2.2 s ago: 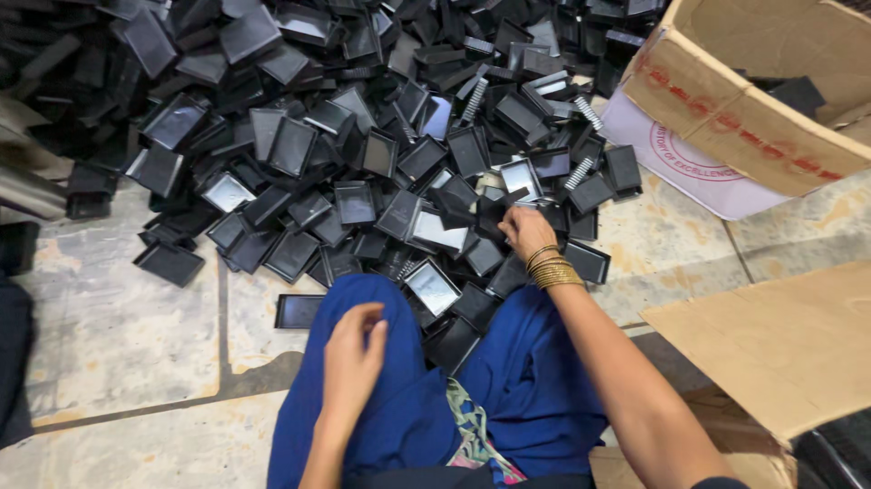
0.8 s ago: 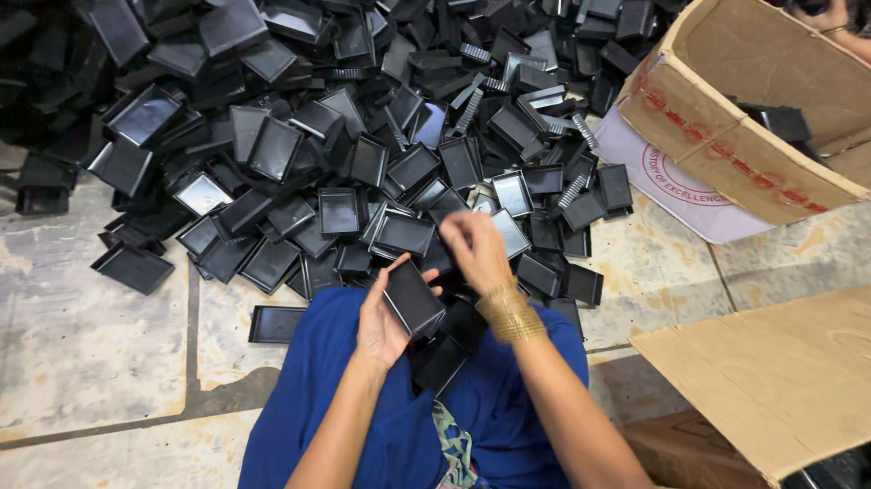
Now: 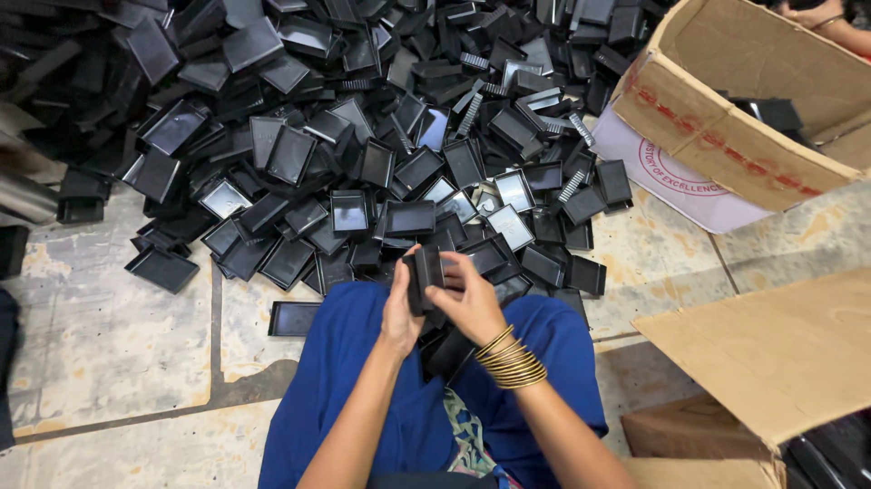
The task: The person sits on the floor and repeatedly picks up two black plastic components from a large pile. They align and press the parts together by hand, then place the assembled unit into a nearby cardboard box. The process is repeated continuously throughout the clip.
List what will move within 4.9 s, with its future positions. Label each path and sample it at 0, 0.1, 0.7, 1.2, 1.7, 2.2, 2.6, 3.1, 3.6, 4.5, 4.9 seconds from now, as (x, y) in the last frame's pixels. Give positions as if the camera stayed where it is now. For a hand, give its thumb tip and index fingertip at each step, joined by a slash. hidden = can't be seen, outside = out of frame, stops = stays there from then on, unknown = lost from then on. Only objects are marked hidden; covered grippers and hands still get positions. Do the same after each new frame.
black plastic tray: (414, 284) (415, 285) (426, 306) (435, 335) hidden hidden hidden hidden hidden hidden hidden
black plastic cover: (430, 274) (431, 279) (432, 303) (439, 332) hidden hidden hidden hidden hidden hidden hidden
black plastic tray: (294, 319) (294, 319) (294, 319) (294, 319) (295, 318) (337, 366) (367, 342) (369, 338) (427, 339) (433, 343) (437, 342)
black plastic cover: (410, 219) (410, 219) (410, 219) (410, 219) (410, 219) (410, 219) (396, 222) (551, 342) (588, 358) (487, 361) (496, 360)
left hand: (398, 264)/(416, 247) (402, 266)/(419, 249) (383, 272)/(407, 271) (394, 281)/(416, 307) (290, 340)/(292, 323) (320, 346)/(319, 324) (383, 346)/(355, 314) (384, 345)/(368, 312) (397, 317)/(423, 296) (414, 325)/(425, 301) (420, 327)/(432, 304)
right hand: (433, 289)/(446, 256) (428, 298)/(441, 255) (431, 327)/(442, 292) (437, 365)/(448, 340) outside/(695, 470) (479, 284)/(479, 263) (416, 248)/(407, 228) (544, 315)/(537, 295) (511, 360)/(560, 334) (446, 387)/(456, 327) (449, 379)/(461, 319)

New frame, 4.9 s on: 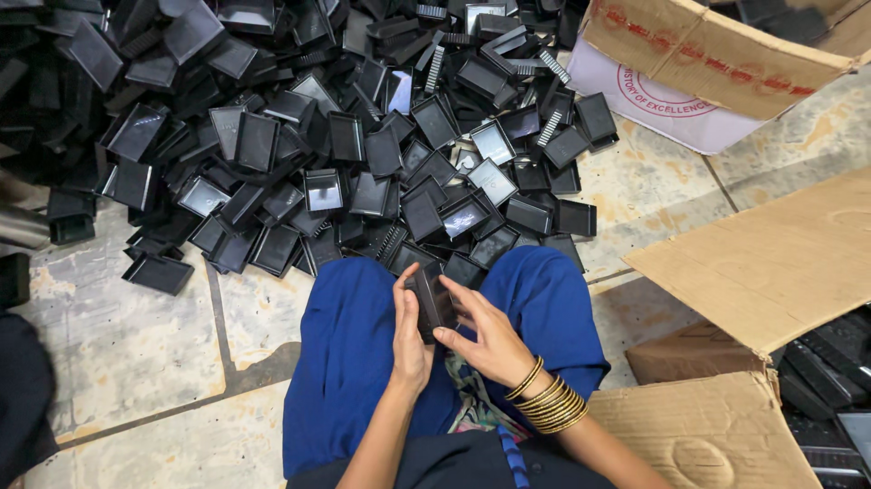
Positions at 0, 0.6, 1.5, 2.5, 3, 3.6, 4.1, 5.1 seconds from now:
black plastic tray: (323, 190) (323, 190) (323, 190) (328, 190) (325, 188) (328, 193) (364, 331) (428, 306)
black plastic cover with logo: (374, 194) (374, 194) (371, 196) (441, 280) stops
ribbed black plastic cover: hidden hidden hidden hidden (479, 371) (446, 333) (539, 306) (446, 307)
left hand: (403, 291)/(414, 267) (389, 290)/(403, 280) (385, 214)/(369, 190) (368, 210)/(357, 201) (485, 334)/(488, 322) (334, 218)/(330, 212) (348, 314)/(336, 304) (401, 298)/(423, 265)
right hand: (436, 336)/(442, 276) (448, 334)/(451, 301) (611, 410)/(573, 376) (474, 340)/(469, 295) (504, 366)/(497, 335) (462, 354)/(457, 309) (529, 347)/(545, 305) (442, 338)/(452, 274)

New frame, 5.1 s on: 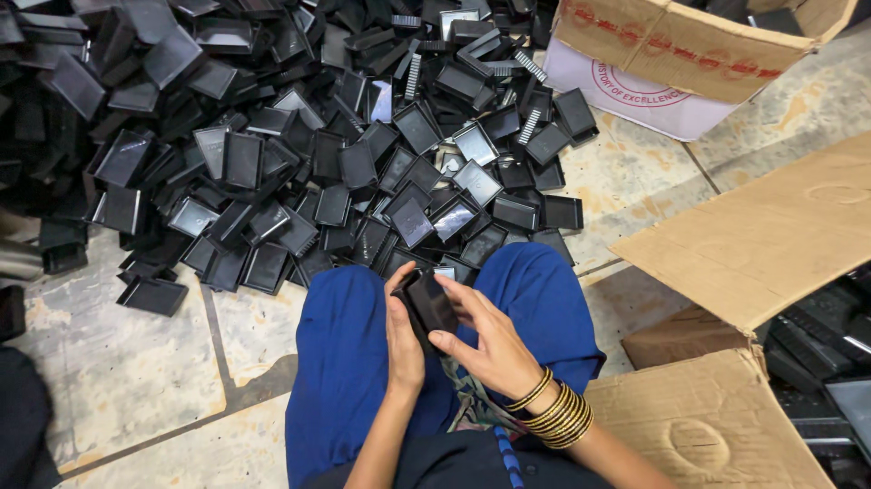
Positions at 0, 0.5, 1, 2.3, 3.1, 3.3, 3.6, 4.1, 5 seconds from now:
black plastic tray: (415, 307) (419, 310) (423, 327) hidden hidden hidden hidden hidden hidden
black plastic tray: hidden hidden hidden (207, 264) (233, 255) (223, 254) (257, 238) (445, 269) (435, 299)
black plastic cover: hidden hidden hidden hidden hidden (263, 226) (289, 253) (471, 297) (545, 319)
left hand: (389, 301)/(411, 268) (390, 304)/(409, 270) (385, 282)/(407, 306) (389, 222)/(384, 212) (243, 254)/(205, 260) (242, 250)/(197, 256) (274, 244)/(239, 230) (428, 265)/(442, 263) (431, 292)/(418, 273)
right hand: (432, 338)/(438, 275) (430, 350)/(431, 288) (446, 358)/(447, 323) (515, 345)/(508, 344) (504, 343)/(497, 348) (505, 342)/(499, 347) (506, 340)/(499, 344) (494, 318)/(510, 264) (573, 320)/(562, 287)

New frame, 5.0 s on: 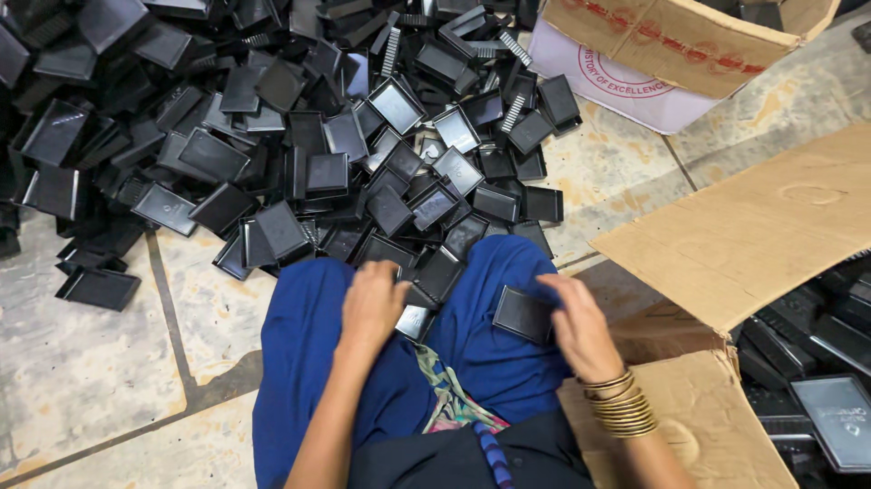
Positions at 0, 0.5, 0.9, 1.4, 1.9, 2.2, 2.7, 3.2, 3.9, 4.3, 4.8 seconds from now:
black plastic tray: (412, 295) (472, 274) (470, 293) (452, 299) (452, 298) (450, 297) (439, 325) hidden hidden hidden hidden
black plastic cover: (524, 315) (538, 298) (529, 276) (467, 291) (460, 291) (454, 293) (442, 326) hidden hidden hidden hidden
black plastic tray: (282, 230) (282, 230) (282, 230) (282, 230) (282, 230) (282, 230) (282, 230) (275, 223) (403, 258) (336, 242) (312, 273)
left hand: (408, 286)/(395, 266) (461, 289)/(462, 263) (475, 281)/(470, 243) (431, 277)/(448, 247) (425, 283)/(441, 246) (423, 283)/(438, 244) (392, 274)/(418, 302) (305, 212)/(236, 215) (406, 269)/(374, 232) (303, 254)/(303, 242) (272, 261)/(293, 234)
right hand: (553, 318)/(543, 285) (530, 331)/(548, 278) (524, 313)/(540, 267) (463, 327)/(473, 266) (461, 329)/(471, 267) (456, 332)/(467, 271) (450, 353)/(452, 319) (792, 426)/(722, 394) (463, 309)/(467, 255) (364, 202)/(352, 168) (340, 206)/(339, 168)

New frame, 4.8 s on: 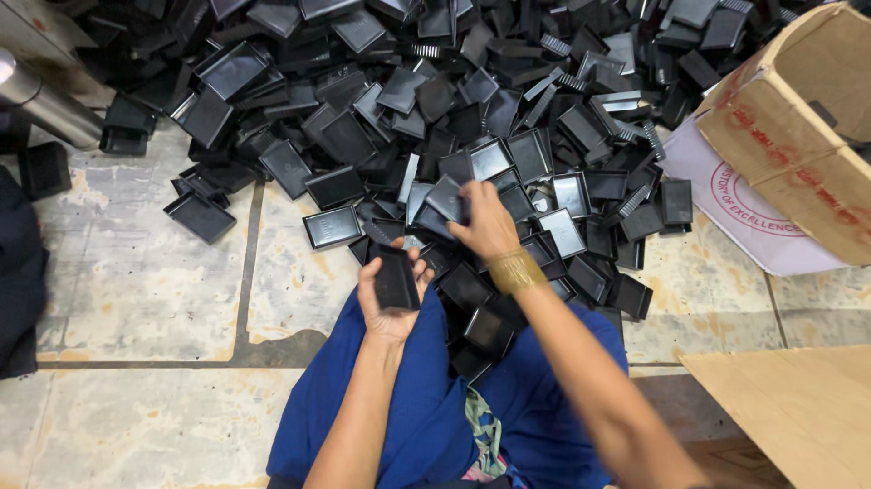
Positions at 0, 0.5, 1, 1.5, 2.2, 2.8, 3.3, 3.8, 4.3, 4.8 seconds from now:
black plastic tray: (396, 278) (454, 298) (478, 321) (474, 348) hidden hidden hidden hidden hidden hidden
black plastic cover: (448, 200) (464, 293) (471, 309) (467, 335) hidden hidden hidden hidden hidden hidden
ribbed black plastic cover: hidden (376, 258) (376, 258) (376, 258) (388, 232) (550, 309) (550, 309) (536, 338) (499, 353) (506, 342)
black plastic tray: hidden hidden hidden hidden (347, 140) (351, 134) (481, 299) (480, 355) (488, 349) (492, 338)
left hand: (376, 258)/(403, 239) (427, 267)/(438, 237) (429, 273)/(451, 253) (431, 279)/(447, 306) (392, 237)/(373, 202) (349, 134)/(311, 96) (478, 300)/(469, 291) (454, 301)/(467, 308) (470, 310)/(513, 316) (473, 315)/(514, 324)
right hand: (450, 227)/(465, 194) (453, 324)/(474, 271) (467, 334)/(488, 287) (465, 365)/(478, 339) (601, 423)/(597, 384) (551, 368)/(552, 360) (558, 367)/(557, 342) (562, 356)/(563, 349) (502, 388)/(526, 371) (503, 376)/(536, 324)

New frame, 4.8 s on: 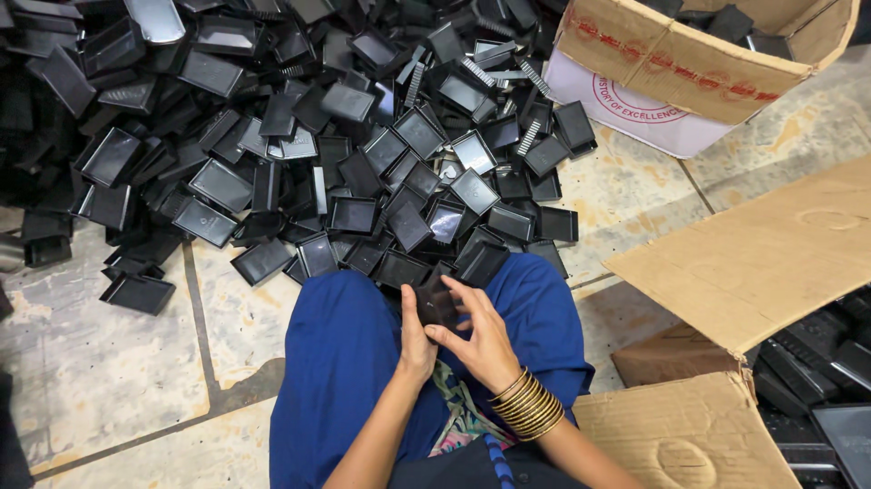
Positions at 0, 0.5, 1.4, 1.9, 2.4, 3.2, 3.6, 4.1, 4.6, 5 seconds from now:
ribbed black plastic cover: (474, 192) (474, 192) (474, 192) (474, 192) (474, 192) (474, 192) (473, 193) (535, 318) (512, 271) (446, 288)
ribbed black plastic cover: (441, 304) (439, 305) (437, 329) (547, 284) (524, 368) hidden hidden hidden hidden hidden
black plastic tray: (427, 306) (430, 307) (432, 335) (546, 286) (523, 371) hidden hidden hidden hidden hidden
black plastic tray: (408, 227) (408, 227) (408, 227) (408, 227) (408, 227) (408, 227) (408, 227) (411, 201) (403, 290) (427, 292)
left hand: (401, 291)/(446, 286) (402, 292)/(441, 280) (391, 286)/(409, 296) (393, 278)/(406, 275) (399, 283)/(406, 281) (384, 272)/(394, 273) (383, 266)/(391, 267) (425, 209)/(395, 190) (367, 264)/(389, 225) (397, 270)/(416, 241)
right hand: (430, 333)/(446, 277) (430, 341)/(445, 281) (435, 354)/(443, 331) (553, 310)/(556, 276) (538, 377)/(534, 354) (499, 228)/(498, 206) (484, 207)/(491, 174) (540, 330)/(549, 293) (507, 300)/(522, 254) (433, 318)/(451, 250)

